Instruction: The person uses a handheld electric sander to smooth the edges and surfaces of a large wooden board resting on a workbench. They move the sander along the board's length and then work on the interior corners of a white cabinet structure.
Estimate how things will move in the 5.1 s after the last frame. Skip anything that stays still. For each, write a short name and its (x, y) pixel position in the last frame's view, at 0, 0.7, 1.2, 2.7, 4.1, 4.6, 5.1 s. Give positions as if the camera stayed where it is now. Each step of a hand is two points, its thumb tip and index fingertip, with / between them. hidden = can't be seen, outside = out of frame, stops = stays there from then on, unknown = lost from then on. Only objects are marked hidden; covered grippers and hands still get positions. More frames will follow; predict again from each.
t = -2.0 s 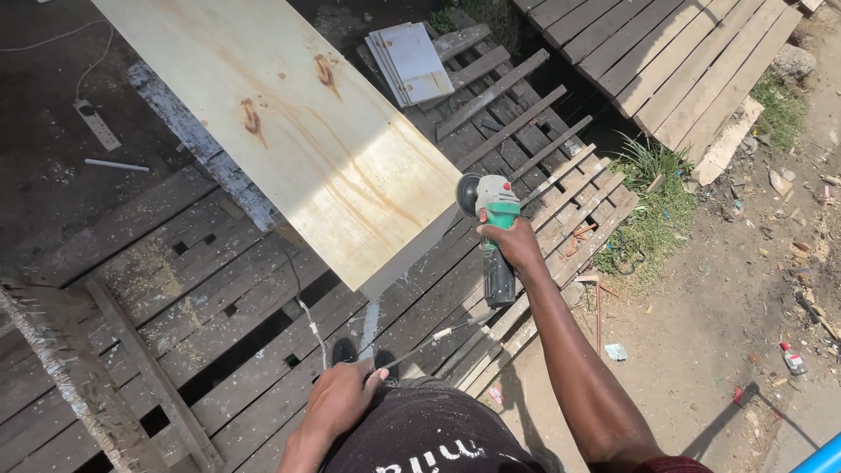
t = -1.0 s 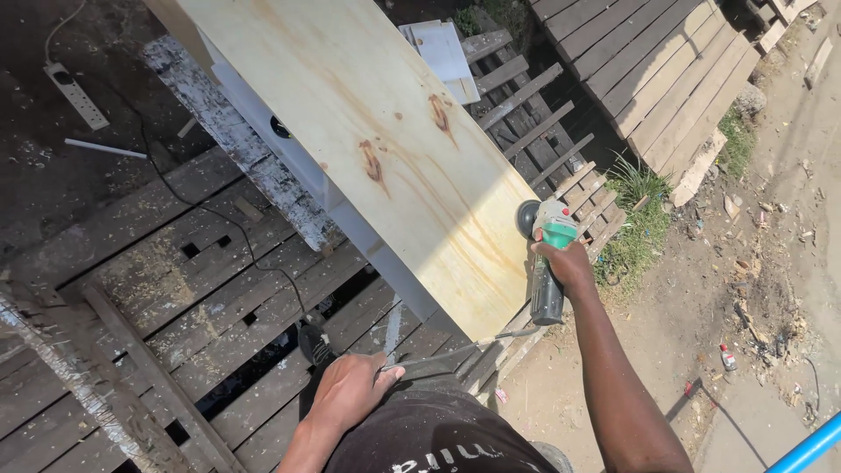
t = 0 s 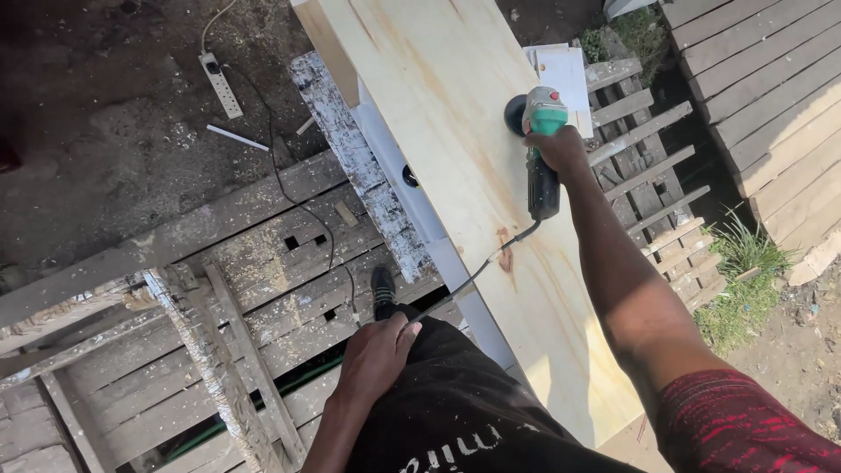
green and grey electric sander: (543, 145) (431, 161) (459, 304) (348, 184) (459, 379) (496, 463) (479, 458)
black sander power cord: (463, 285) (387, 283) (306, 339) (219, 208) (356, 343) (395, 383) (388, 335)
left hand: (416, 326)/(400, 346) (330, 277)/(321, 281) (260, 310)/(225, 303) (149, 183)/(151, 179) (332, 306)/(333, 289) (365, 341)/(346, 326) (334, 280)/(309, 254)
right hand: (526, 143)/(537, 143) (417, 170)/(432, 164) (442, 295)/(450, 306) (322, 174)/(353, 185) (444, 362)/(461, 372) (491, 445)/(501, 450) (498, 458)/(491, 453)

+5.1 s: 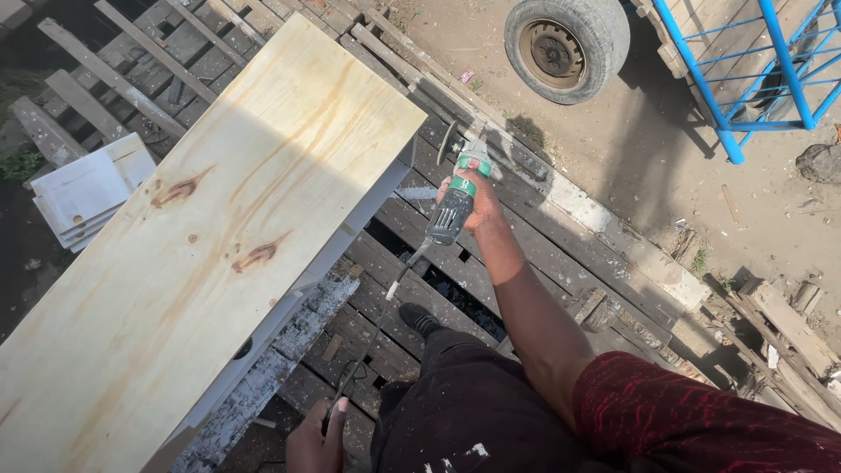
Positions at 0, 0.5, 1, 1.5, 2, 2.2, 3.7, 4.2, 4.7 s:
green and grey electric sander: (461, 187) (442, 176) (401, 219) (421, 180) (385, 222) (368, 240) (257, 388) (282, 353) (338, 285)
black sander power cord: (381, 318) (367, 320) (305, 348) (337, 317) (297, 371) (285, 391) outside outside (231, 436)
left hand: (343, 396)/(328, 430) (337, 399)/(328, 435) (275, 428)/(267, 465) (320, 395)/(315, 429) (280, 455)/outside outside outside unknown
right hand: (454, 171)/(455, 176) (436, 154)/(439, 159) (397, 200)/(396, 206) (419, 159)/(421, 163) (381, 203)/(386, 205) (365, 222)/(374, 221) (253, 374)/(250, 369) (279, 338)/(279, 340) (334, 271)/(338, 270)

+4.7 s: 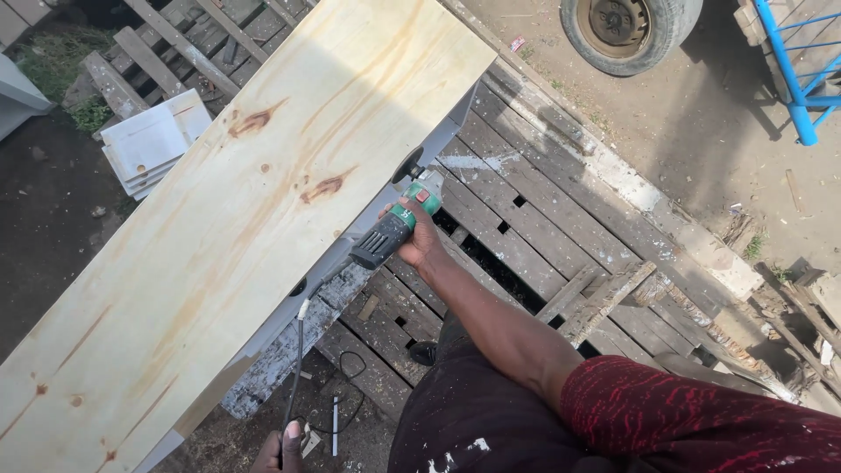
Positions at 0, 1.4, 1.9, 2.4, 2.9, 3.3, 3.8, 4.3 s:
green and grey electric sander: (401, 215) (501, 98) (512, 97) (455, 159) (372, 250) (311, 318) (244, 386) (192, 442)
black sander power cord: (300, 344) (428, 215) (429, 210) (373, 280) (298, 402) outside outside outside
left hand: (295, 421)/(295, 462) (412, 284)/(398, 315) (408, 275)/(393, 307) (361, 342)/(355, 381) outside outside outside outside
right hand: (400, 199)/(401, 202) (500, 82)/(499, 87) (513, 78)/(510, 85) (457, 137)/(453, 143) (370, 233)/(368, 234) (305, 305)/(305, 301) (239, 375)/(241, 368) (186, 432)/(186, 425)

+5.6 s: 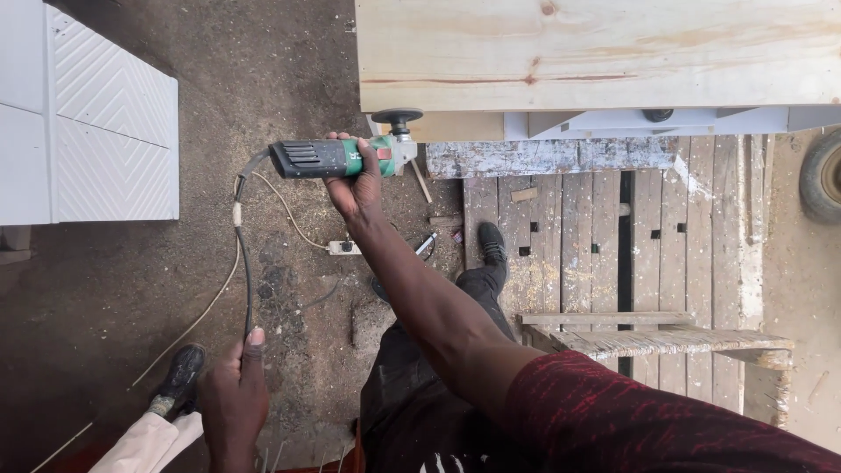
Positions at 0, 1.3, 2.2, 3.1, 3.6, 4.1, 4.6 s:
green and grey electric sander: (347, 155) (368, 148) (520, 136) (648, 139) (761, 134) (836, 137) (732, 136)
black sander power cord: (244, 252) (256, 222) (430, 173) (564, 135) (651, 140) (777, 151) (609, 163)
left hand: (256, 333)/(257, 376) (288, 315)/(291, 349) (441, 261)/(423, 301) (552, 206)/(527, 238) (623, 186)/(593, 206) (739, 196)/(709, 206) (589, 210)/(562, 236)
right hand: (356, 140)/(350, 135) (387, 134)/(377, 132) (548, 121)/(529, 121) (675, 122)/(657, 124) (784, 119)/(766, 121) outside (756, 121)/(739, 123)

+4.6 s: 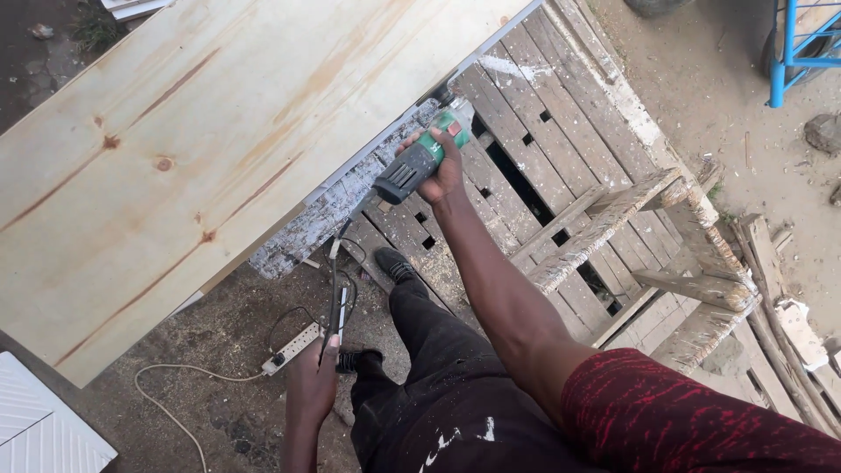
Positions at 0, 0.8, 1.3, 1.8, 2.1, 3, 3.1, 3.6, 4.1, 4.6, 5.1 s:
green and grey electric sander: (426, 150) (354, 234) (188, 361) (116, 414) (182, 365) (430, 248) (414, 270) (334, 267) (315, 216) (296, 211) (314, 200)
black sander power cord: (332, 265) (357, 363) (292, 461) outside (296, 456) (381, 375) (387, 385) (366, 363) (338, 308) (350, 281) (350, 287)
left hand: (335, 334)/(334, 368) (341, 422)/(347, 432) outside outside outside (354, 420)/(360, 426) (352, 426)/(360, 434) (349, 409)/(354, 413) (328, 344)/(334, 355) (339, 317)/(348, 329) (355, 330)/(364, 342)
right hand: (430, 129)/(426, 130) (336, 252)/(349, 242) (196, 393)/(199, 364) (139, 438)/(147, 411) (202, 392)/(211, 365) (405, 255)/(422, 249) (395, 281)/(410, 275) (328, 281)/(333, 271) (309, 227)/(314, 222) (294, 225)/(300, 217) (305, 209)/(310, 203)

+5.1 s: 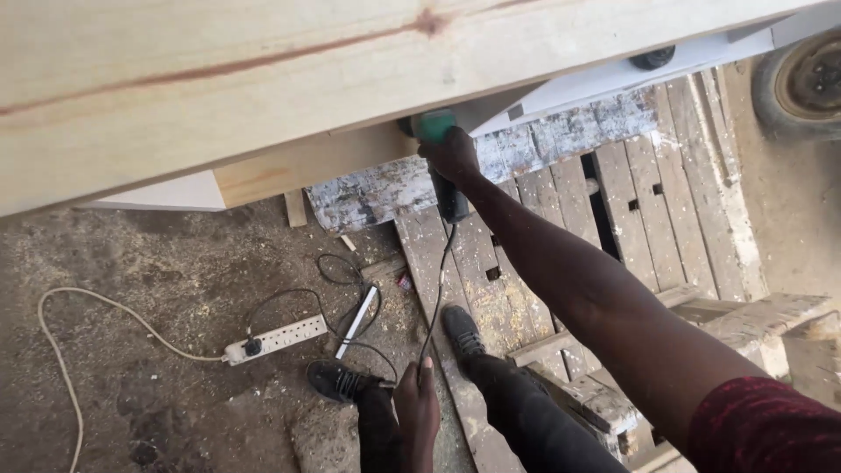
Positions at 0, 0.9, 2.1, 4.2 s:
green and grey electric sander: (440, 147) (388, 168) (436, 184) (367, 156)
black sander power cord: (439, 292) (410, 327) (433, 334) (368, 306)
left hand: (426, 361)/(430, 385) (422, 404)/(412, 400) (408, 417)/(414, 435) unknown
right hand: (422, 154)/(431, 150) (372, 180)/(389, 167) (420, 197)/(432, 188) (354, 190)/(375, 174)

